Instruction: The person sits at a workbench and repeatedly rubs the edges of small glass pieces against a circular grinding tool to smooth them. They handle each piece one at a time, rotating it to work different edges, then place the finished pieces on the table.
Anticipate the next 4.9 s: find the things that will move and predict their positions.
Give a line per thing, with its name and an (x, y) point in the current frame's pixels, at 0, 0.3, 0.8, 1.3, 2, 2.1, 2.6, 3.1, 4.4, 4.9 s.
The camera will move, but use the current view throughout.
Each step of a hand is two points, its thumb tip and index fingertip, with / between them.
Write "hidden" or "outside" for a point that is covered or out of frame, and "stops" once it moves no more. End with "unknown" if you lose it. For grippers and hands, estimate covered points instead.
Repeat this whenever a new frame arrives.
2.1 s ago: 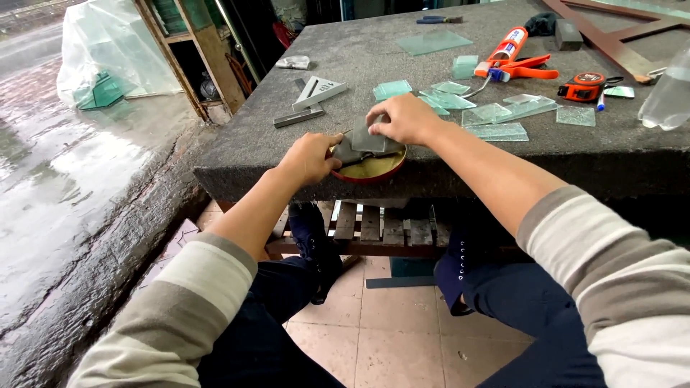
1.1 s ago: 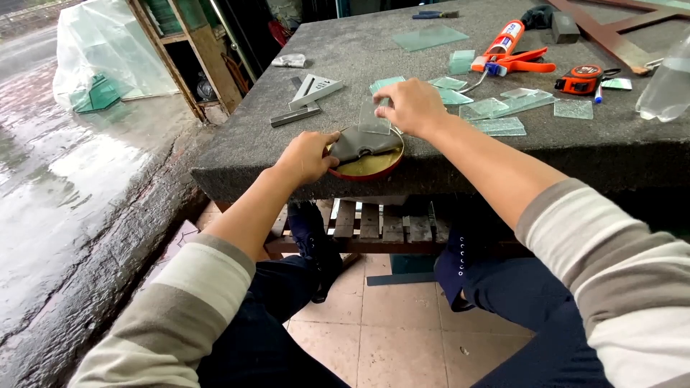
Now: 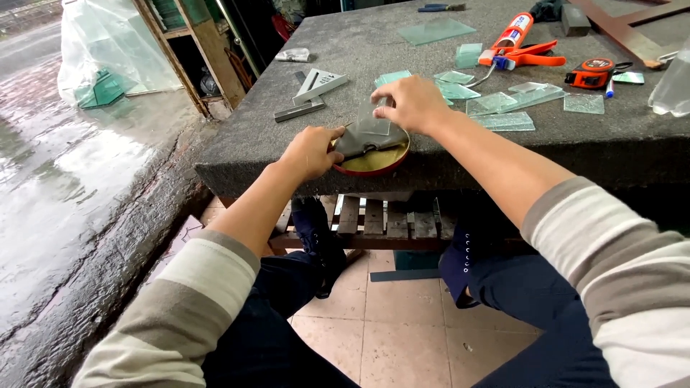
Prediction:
small clear square glass piece: (373, 116) (372, 124) (378, 117) (376, 108) (366, 130) (365, 130) (382, 108) (377, 110) (362, 122) (369, 118)
right hand: (376, 116)/(372, 112) (376, 116)/(371, 114) (381, 115)/(377, 111) (380, 118)/(383, 108) (382, 135)/(379, 129) (383, 134)/(379, 127) (385, 112)/(390, 109) (380, 117)/(383, 115) (379, 112)/(369, 119) (385, 108)/(378, 114)

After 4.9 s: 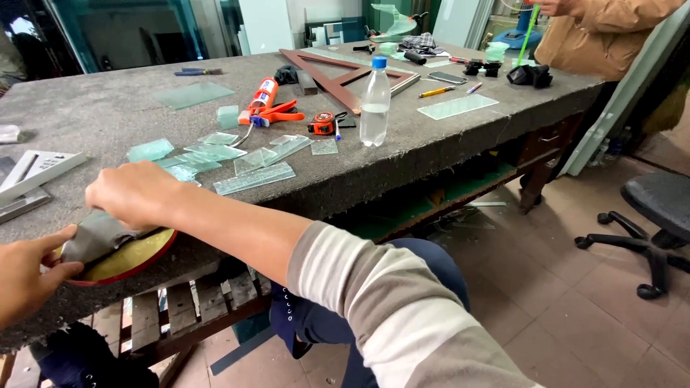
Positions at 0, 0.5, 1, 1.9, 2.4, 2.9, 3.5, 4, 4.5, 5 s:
small clear square glass piece: (107, 221) (111, 211) (154, 217) (178, 247) (175, 240) (260, 61) (201, 206) (199, 232) stops
left hand: (79, 264)/(75, 226) (80, 264)/(80, 227) (64, 266)/(63, 229) (69, 264)/(67, 228) (68, 265)/(66, 227) (62, 266)/(61, 227) stops
right hand: (128, 203)/(119, 213) (133, 201)/(127, 205) (175, 217)/(168, 208) (193, 247)/(176, 238) (191, 232)/(182, 226) (257, 68)/(261, 82) (207, 213)/(217, 210) (209, 235)/(212, 231) stops

